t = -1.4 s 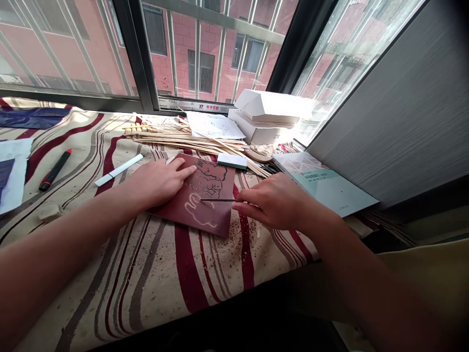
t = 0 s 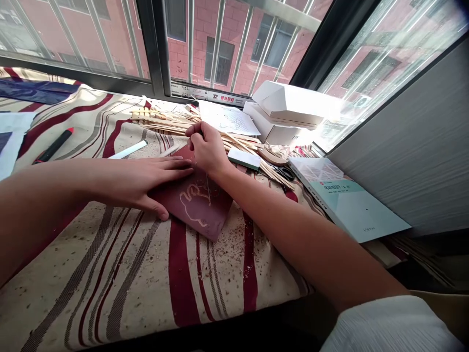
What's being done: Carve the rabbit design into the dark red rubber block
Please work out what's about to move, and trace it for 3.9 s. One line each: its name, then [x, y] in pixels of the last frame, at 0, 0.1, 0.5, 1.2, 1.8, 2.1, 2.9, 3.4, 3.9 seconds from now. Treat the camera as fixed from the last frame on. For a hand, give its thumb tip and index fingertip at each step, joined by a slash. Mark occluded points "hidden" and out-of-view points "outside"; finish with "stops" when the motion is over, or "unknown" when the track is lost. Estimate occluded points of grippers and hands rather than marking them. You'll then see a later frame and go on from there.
black-handled carving tool: [205, 166] [206, 170] [209, 173] [206, 176] [214, 171] [193, 195] [193, 200] hidden hidden
left hand: [168, 210]/[191, 168] [170, 212]/[191, 166] [171, 211]/[190, 162] [172, 212]/[193, 160] [173, 215]/[190, 165] [172, 216]/[192, 176] [171, 216]/[187, 185] [168, 216]/[189, 169] [168, 218]/[189, 170]
right hand: [191, 134]/[187, 133] [193, 134]/[189, 134] [196, 134]/[194, 138] [191, 136]/[189, 141] [199, 122]/[201, 131] [159, 137]/[165, 143] [159, 148]/[162, 150] [143, 108]/[154, 131] unknown

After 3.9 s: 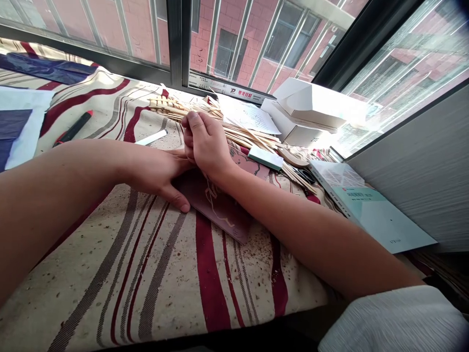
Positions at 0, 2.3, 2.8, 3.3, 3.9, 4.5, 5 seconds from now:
left hand: [191, 212]/[208, 164] [163, 189]/[154, 183] [178, 183]/[160, 179] [183, 185]/[159, 179] stops

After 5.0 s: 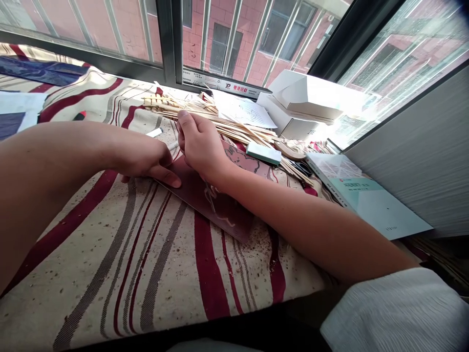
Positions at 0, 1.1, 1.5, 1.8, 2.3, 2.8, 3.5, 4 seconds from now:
right hand: [175, 108]/[181, 137] [175, 108]/[182, 140] [176, 100]/[185, 137] [172, 116]/[179, 140] [169, 116]/[178, 143] [172, 108]/[180, 138] [169, 114]/[178, 141] [171, 107]/[180, 138]

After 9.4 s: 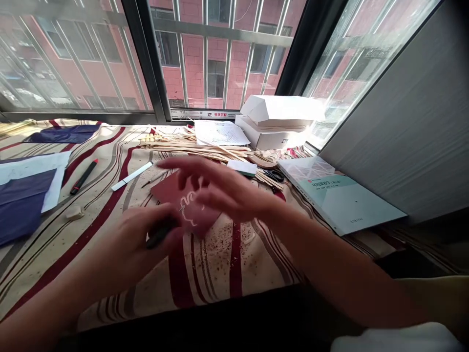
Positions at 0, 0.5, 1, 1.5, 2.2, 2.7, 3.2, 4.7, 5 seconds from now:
dark red rubber block: [193, 198] [189, 196] [187, 197] [182, 202] [185, 199] [184, 198] [187, 196] [191, 196] [191, 196]
black-handled carving tool: [160, 232] [146, 240] [103, 256] [104, 244] [119, 232] [129, 220] [136, 214] [136, 212] [140, 209]
left hand: [181, 227]/[177, 235] [144, 249]/[160, 230] [94, 274]/[113, 241] [91, 257]/[114, 241] [100, 250]/[123, 227] [110, 241]/[131, 221] [114, 238]/[135, 217] [113, 230]/[136, 213] [114, 229]/[136, 211]
right hand: [188, 188]/[160, 165] [212, 218]/[193, 192] [177, 231]/[182, 200] [167, 241]/[159, 200] [175, 237]/[168, 199] [177, 235]/[168, 200] [176, 234]/[168, 198] [170, 194]/[168, 175] [170, 196]/[168, 177]

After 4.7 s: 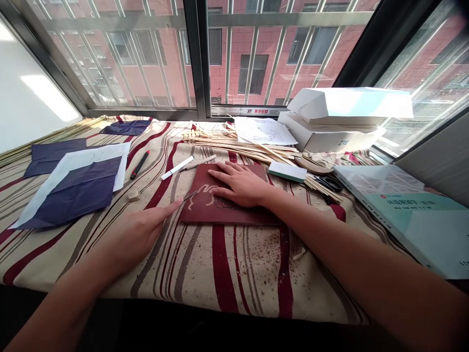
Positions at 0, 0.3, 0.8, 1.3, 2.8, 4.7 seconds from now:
black-handled carving tool: [180, 201] [183, 199] [177, 204] hidden [184, 205] [189, 190]

